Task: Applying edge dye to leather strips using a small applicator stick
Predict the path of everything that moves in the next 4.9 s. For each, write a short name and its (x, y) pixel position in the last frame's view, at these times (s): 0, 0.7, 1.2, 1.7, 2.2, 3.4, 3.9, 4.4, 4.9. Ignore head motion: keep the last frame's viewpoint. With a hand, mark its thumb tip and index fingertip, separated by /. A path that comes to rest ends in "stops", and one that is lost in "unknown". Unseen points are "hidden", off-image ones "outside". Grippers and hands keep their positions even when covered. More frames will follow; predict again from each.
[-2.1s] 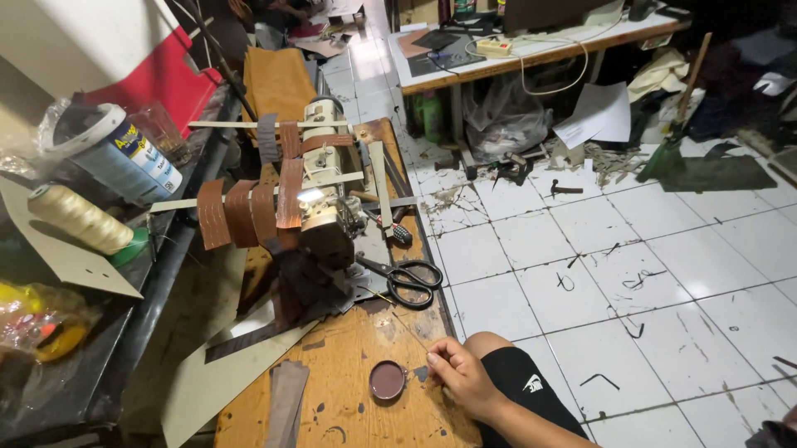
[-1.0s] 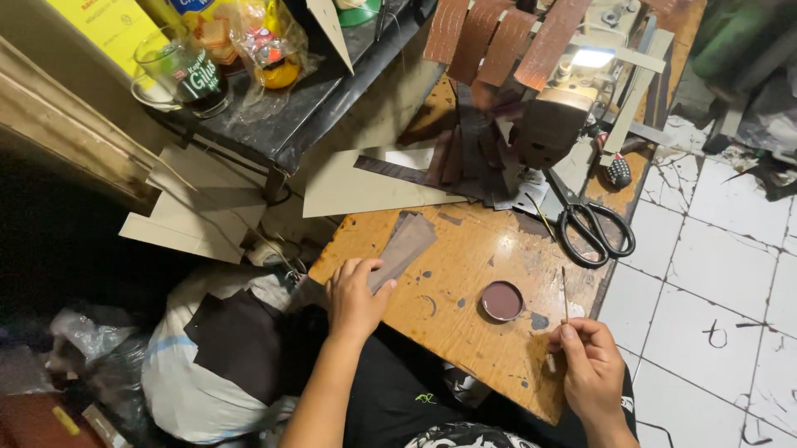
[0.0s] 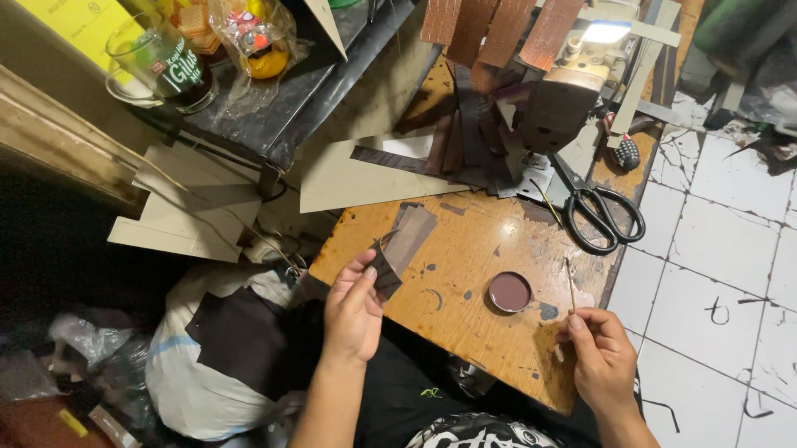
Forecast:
thin wooden applicator stick: (572, 287) (561, 290) (559, 290) (547, 288) (541, 304) (539, 312) (543, 314) (543, 318) (503, 331)
dark brown leather strip: (385, 265) (398, 266) (390, 263) (397, 270) (398, 273) (399, 277) (409, 276) (438, 289) (454, 304)
left hand: (373, 272)/(371, 254) (413, 282)/(405, 258) (416, 289)/(405, 258) (416, 288)/(403, 261) (415, 290)/(409, 266) (419, 294)/(413, 271) (424, 294)/(418, 267) (433, 303)/(435, 274) (447, 319)/(452, 289)
right hand: (576, 321)/(575, 314) (570, 323)/(570, 316) (569, 323)/(567, 318) (562, 321)/(560, 316) (571, 332)/(572, 325) (568, 333)/(569, 328) (574, 340)/(573, 336) (582, 348)/(577, 341) (542, 362)/(541, 344)

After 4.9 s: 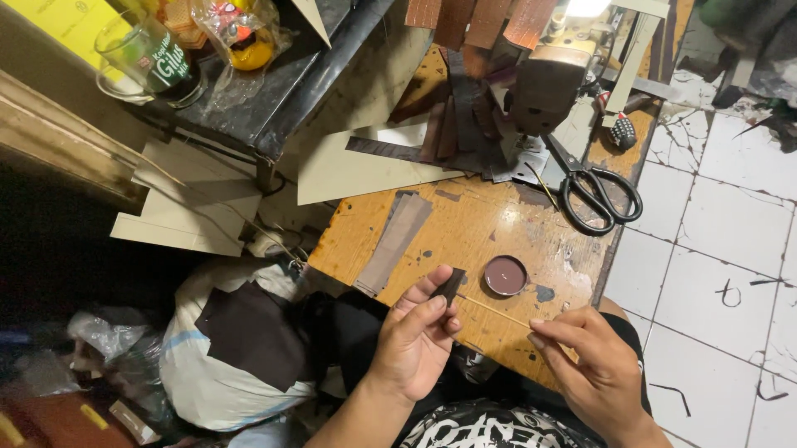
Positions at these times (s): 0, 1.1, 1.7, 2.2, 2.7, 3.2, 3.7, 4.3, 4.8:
thin wooden applicator stick: (496, 311) (498, 310) (499, 308) (499, 307) (501, 306) (494, 323) (494, 330) (537, 290) (534, 297)
dark brown leather strip: (448, 287) (451, 296) (452, 298) (453, 298) (454, 296) (454, 293) (453, 292) (425, 281) (423, 273)
left hand: (441, 301)/(446, 273) (443, 310)/(448, 279) (442, 313)/(447, 283) (444, 314)/(448, 283) (446, 313)/(449, 282) (447, 308)/(451, 279) (446, 307)/(449, 279) (425, 301)/(427, 280) (424, 305)/(417, 265)
right hand: (536, 340)/(534, 322) (533, 338)/(531, 324) (534, 340)/(529, 326) (534, 338)/(529, 325) (533, 339)/(531, 327) (526, 347)/(526, 335) (532, 350)/(529, 338) (569, 320)/(567, 312) (567, 321)/(562, 316)

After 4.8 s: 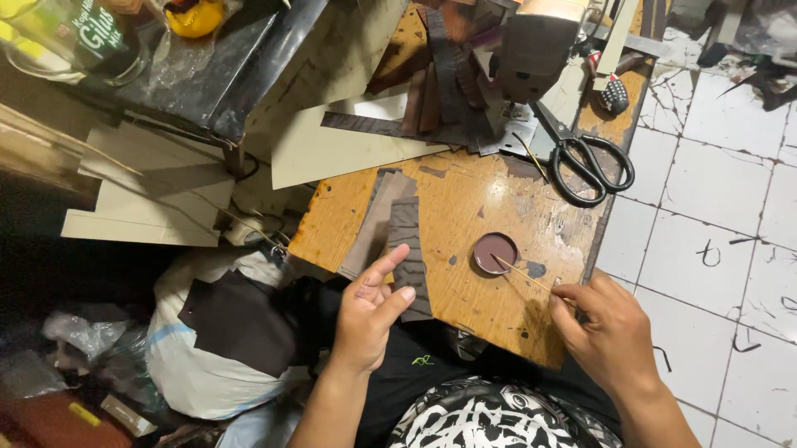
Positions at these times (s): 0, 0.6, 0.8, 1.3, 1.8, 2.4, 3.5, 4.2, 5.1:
thin wooden applicator stick: (524, 275) (526, 276) (532, 279) (500, 318) (484, 321) (484, 312) (530, 270) (497, 301) (484, 301)
dark brown leather strip: (408, 258) (412, 255) (419, 254) (444, 252) (446, 255) (444, 255) (398, 252) (424, 264) (437, 269)
left hand: (412, 292)/(402, 250) (413, 288)/(405, 247) (417, 286)/(414, 244) (429, 297)/(439, 246) (431, 303)/(441, 249) (430, 305)/(440, 251) (378, 267)/(381, 255) (421, 281)/(418, 252) (432, 287)/(431, 257)
right hand: (558, 299)/(553, 294) (562, 301)/(558, 295) (569, 302)/(567, 297) (540, 343)/(539, 323) (524, 342)/(522, 328) (523, 337)/(517, 323) (559, 309)/(560, 299) (533, 327)/(533, 313) (525, 326)/(522, 313)

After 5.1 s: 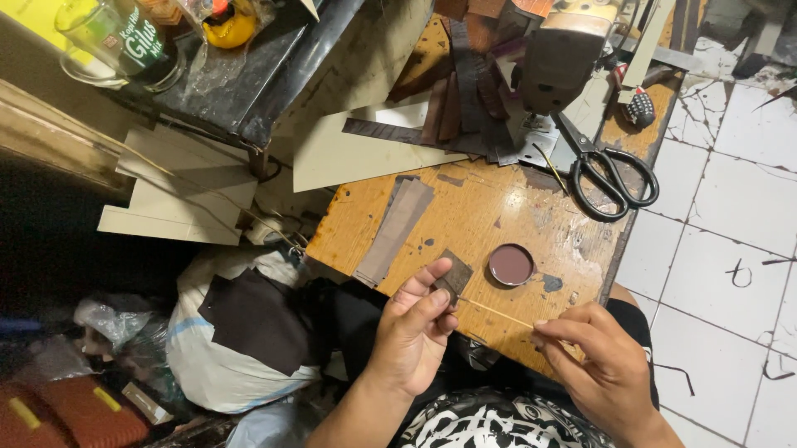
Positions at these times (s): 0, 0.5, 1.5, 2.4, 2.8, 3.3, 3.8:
thin wooden applicator stick: (498, 312) (512, 302) (543, 287) (525, 305) (510, 309) (514, 301) (513, 301)
left hand: (446, 295)/(446, 265) (444, 296)/(444, 264) (434, 292)/(430, 259) (447, 295)/(452, 266) (449, 299)/(454, 269) stops
right hand: (540, 339)/(536, 326) (544, 336)/(547, 320) (572, 310)/(574, 305) (566, 339)/(568, 322) (551, 339)/(551, 323) stops

